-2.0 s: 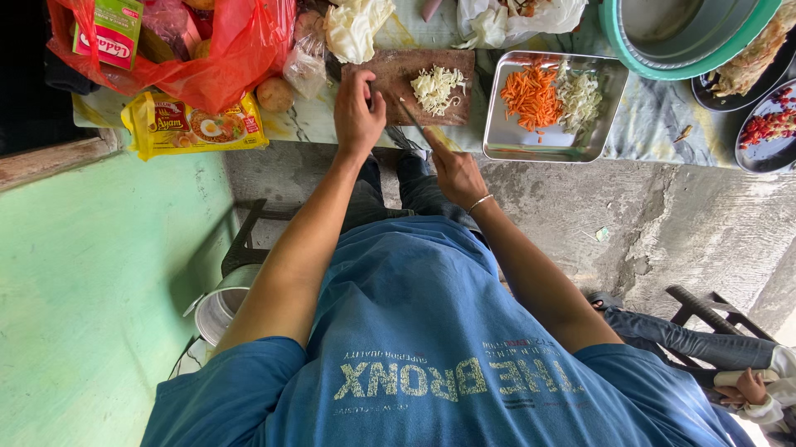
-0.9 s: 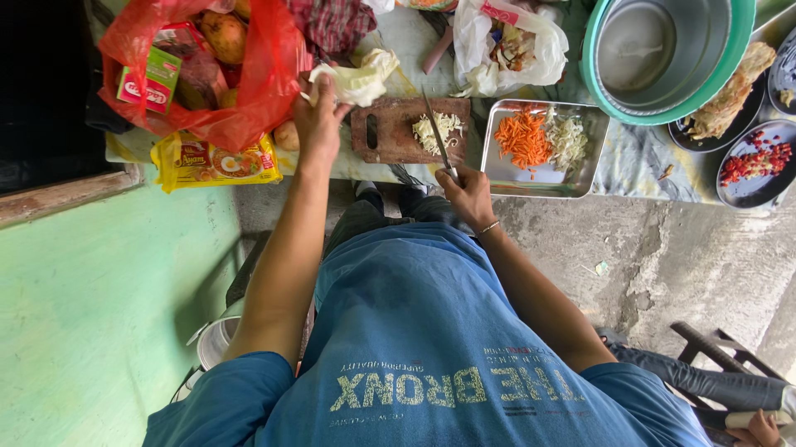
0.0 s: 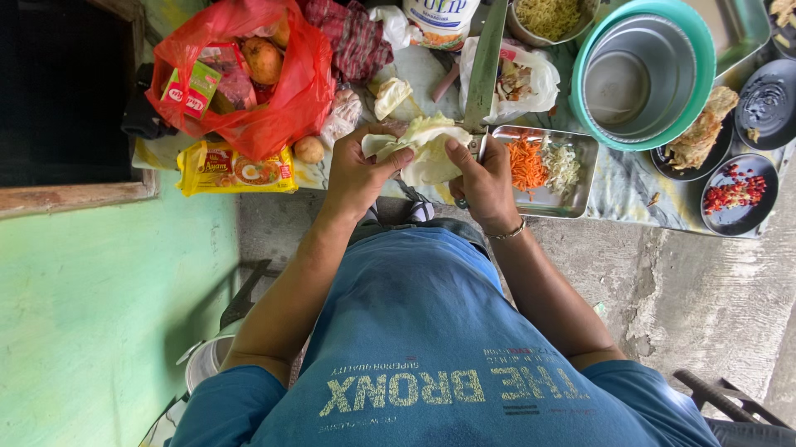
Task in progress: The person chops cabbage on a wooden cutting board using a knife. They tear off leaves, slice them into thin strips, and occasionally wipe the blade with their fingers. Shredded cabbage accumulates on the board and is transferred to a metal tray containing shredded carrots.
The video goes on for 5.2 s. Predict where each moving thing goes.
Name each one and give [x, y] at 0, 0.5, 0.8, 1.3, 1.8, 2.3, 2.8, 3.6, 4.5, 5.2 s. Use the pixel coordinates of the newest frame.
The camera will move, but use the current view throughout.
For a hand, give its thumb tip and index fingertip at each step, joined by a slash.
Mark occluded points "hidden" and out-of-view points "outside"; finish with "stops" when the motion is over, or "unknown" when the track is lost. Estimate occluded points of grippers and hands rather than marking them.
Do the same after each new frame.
kitchen knife: [481, 87] [487, 88] [470, 91] [478, 94] [446, 120] [414, 93] [435, 143] [421, 161] [423, 166] [442, 197]
large cabbage leaf: [425, 149] [433, 152] [424, 130] [373, 93] [362, 129] [367, 138] [407, 157] stops
torn cabbage leaf half: hidden hidden hidden [435, 147] [418, 155] [391, 117] [364, 116] stops
left hand: [413, 148]/[404, 136] [430, 175]/[434, 144] [422, 155]/[418, 141] [347, 104]/[362, 115] [343, 117]/[359, 118] [366, 143]/[364, 125] [407, 163]/[406, 146] [410, 164]/[409, 153] [412, 162]/[410, 156] [407, 157]/[410, 144]
right hand: [450, 141]/[449, 148] [449, 136]/[448, 147] [440, 155]/[443, 155] [450, 144]/[454, 140] [425, 160]/[433, 167] [393, 125]/[401, 126] [431, 168]/[432, 189] [429, 192]/[427, 167] [436, 207]/[433, 181] [454, 233]/[453, 210]

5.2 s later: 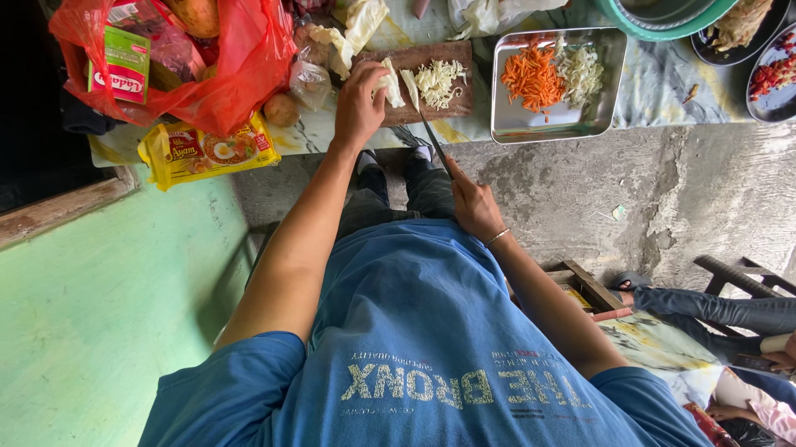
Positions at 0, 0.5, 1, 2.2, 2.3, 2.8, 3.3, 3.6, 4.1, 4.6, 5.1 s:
kitchen knife: [434, 140] [437, 128] [451, 105] [549, 1] outside outside [472, 26] [444, 58] [434, 80] [426, 87] [423, 83]
large cabbage leaf: [389, 84] [385, 85] [401, 84] [378, 63] [378, 63] [378, 63] [378, 63] [378, 63] [378, 63] [382, 73] [370, 55]
small cabbage leaf scrap: hidden hidden hidden outside outside [467, 5] [377, 47] [350, 48] outside outside outside
left hand: [384, 89]/[385, 71] [361, 104]/[364, 54] [411, 98]/[398, 69] outside [492, 8]/outside [455, 18]/[466, 2] [369, 44]/[375, 33] [351, 54]/[345, 52] [362, 47]/[356, 15] [365, 81]/[368, 63] [365, 70]/[368, 58]
right hand: [454, 184]/[449, 155] [455, 168]/[452, 137] [466, 149]/[464, 116] [549, 62]/[560, 20] [556, 58]/[567, 19] [548, 58]/[555, 16] [482, 88]/[486, 45] [455, 110]/[458, 70] [439, 127]/[447, 94] [431, 131]/[449, 91] [431, 126]/[450, 79]

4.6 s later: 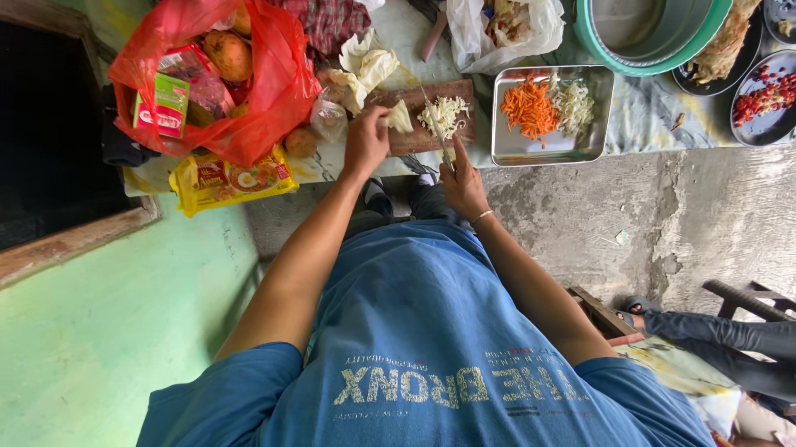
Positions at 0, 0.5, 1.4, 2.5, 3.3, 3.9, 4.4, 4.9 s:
kitchen knife: [438, 129] [436, 127] [446, 91] [443, 81] [436, 70] stops
large cabbage leaf: [398, 118] [387, 104] [379, 111] [387, 112] [391, 98] [359, 105] [330, 105] [304, 106]
torn cabbage leaf piece: hidden hidden hidden hidden hidden hidden [384, 87] [368, 69]
left hand: [383, 125]/[386, 110] [383, 116]/[385, 106] [380, 140]/[381, 128] [377, 117]/[369, 111] [382, 98]/[383, 94] [355, 117]/[352, 107] [334, 104]/[337, 103] [303, 111]/[316, 117]
right hand: [443, 168]/[458, 132] [443, 163]/[459, 122] [453, 140]/[463, 96] [453, 131]/[462, 90] [393, 106]/[389, 91] [381, 103]/[381, 99] [393, 96]/[388, 90] [365, 75]/[371, 70]

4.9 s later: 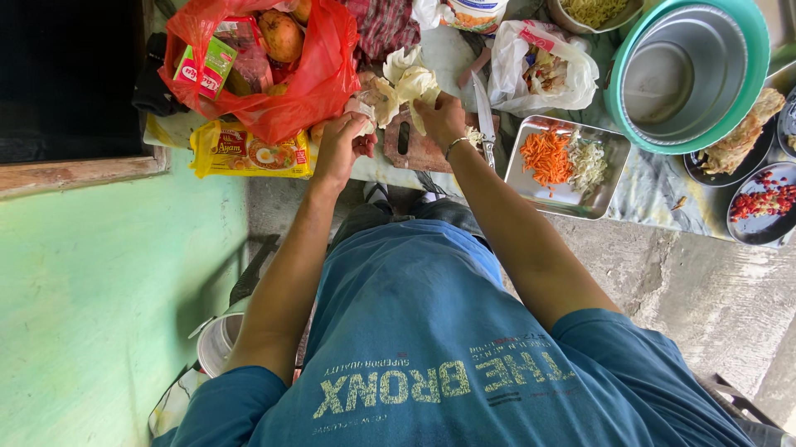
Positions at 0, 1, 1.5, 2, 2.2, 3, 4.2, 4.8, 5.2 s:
kitchen knife: [484, 118] [484, 118] [484, 118] [484, 118] [484, 118] [483, 130] [457, 148] [485, 115] [485, 111]
large cabbage leaf: [361, 114] [437, 144] [462, 153] [458, 160] [467, 160] hidden hidden hidden hidden
left hand: [360, 118]/[369, 127] [437, 164]/[457, 107] [458, 172]/[484, 115] [471, 172]/[474, 145] [488, 167]/[492, 148] [424, 155]/[426, 146] [434, 154]/[429, 155] [453, 181]/[482, 154] [454, 177]/[484, 141]
right hand: [416, 101]/[421, 99] [465, 158]/[458, 124] [497, 154]/[501, 133] [486, 159]/[491, 141] [489, 159]/[495, 139] [485, 174]/[494, 165] [462, 191]/[458, 192] [482, 160]/[483, 163] [483, 158]/[482, 161]

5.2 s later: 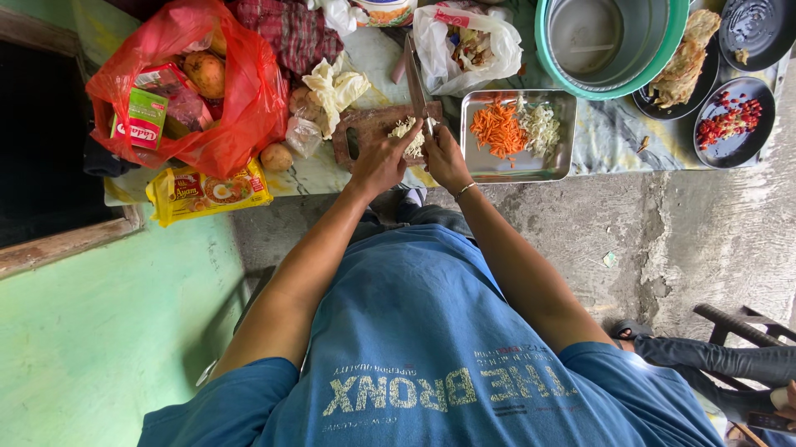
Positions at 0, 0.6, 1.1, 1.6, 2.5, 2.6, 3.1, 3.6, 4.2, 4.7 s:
kitchen knife: [417, 89] [422, 93] [396, 138] [394, 134] [388, 133] [387, 133] [384, 132] [381, 129] [393, 139] [397, 129]
left hand: [400, 161]/[417, 119] [393, 151]/[397, 147] [377, 140]/[371, 136] [381, 156]/[385, 146] [378, 159]/[386, 142] [377, 159]/[384, 140] [376, 156]/[383, 143] [379, 159]/[382, 146] [379, 167]/[380, 139] [381, 155]/[380, 139]
right hand: [426, 136]/[427, 139] [431, 141]/[433, 144] [411, 181]/[420, 177] [412, 180]/[413, 155] [409, 184]/[406, 153] [409, 183]/[406, 154] [409, 185]/[404, 153] [405, 184]/[401, 152] [419, 187]/[414, 161] [419, 181]/[415, 149]

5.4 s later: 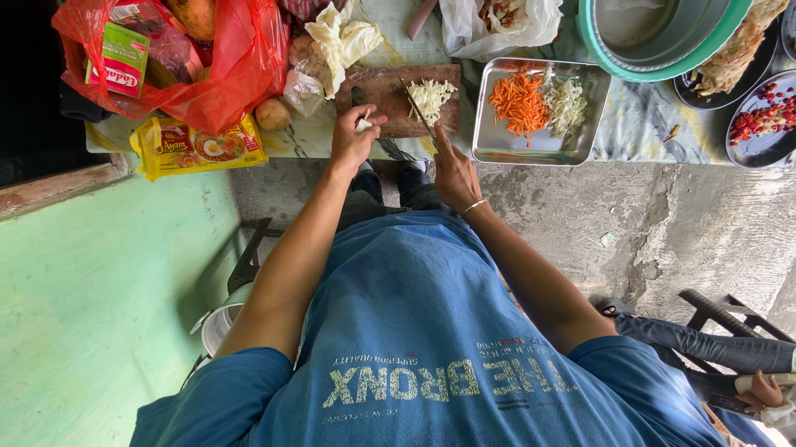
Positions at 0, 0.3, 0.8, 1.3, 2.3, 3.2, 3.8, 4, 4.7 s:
kitchen knife: [422, 117] [441, 104] [458, 43] [486, 8] outside outside outside outside outside
large cabbage leaf: [363, 123] [389, 118] [416, 119] [402, 107] [365, 97] [357, 126] [358, 114] [373, 102] [359, 117]
left hand: [377, 128]/[376, 105] [407, 129]/[399, 97] [433, 129]/[417, 77] [405, 130]/[375, 46] [370, 105]/[344, 96] [343, 112]/[333, 90] [351, 134]/[355, 101] [354, 131]/[358, 106] [363, 142]/[365, 112]
right hand: [437, 157]/[439, 120] [422, 152]/[437, 155] [434, 114]/[422, 116] [420, 118]/[421, 102] [386, 110]/[384, 81] [381, 105]/[390, 90] [374, 121]/[382, 103] [375, 125]/[381, 107] [383, 117]/[389, 100]

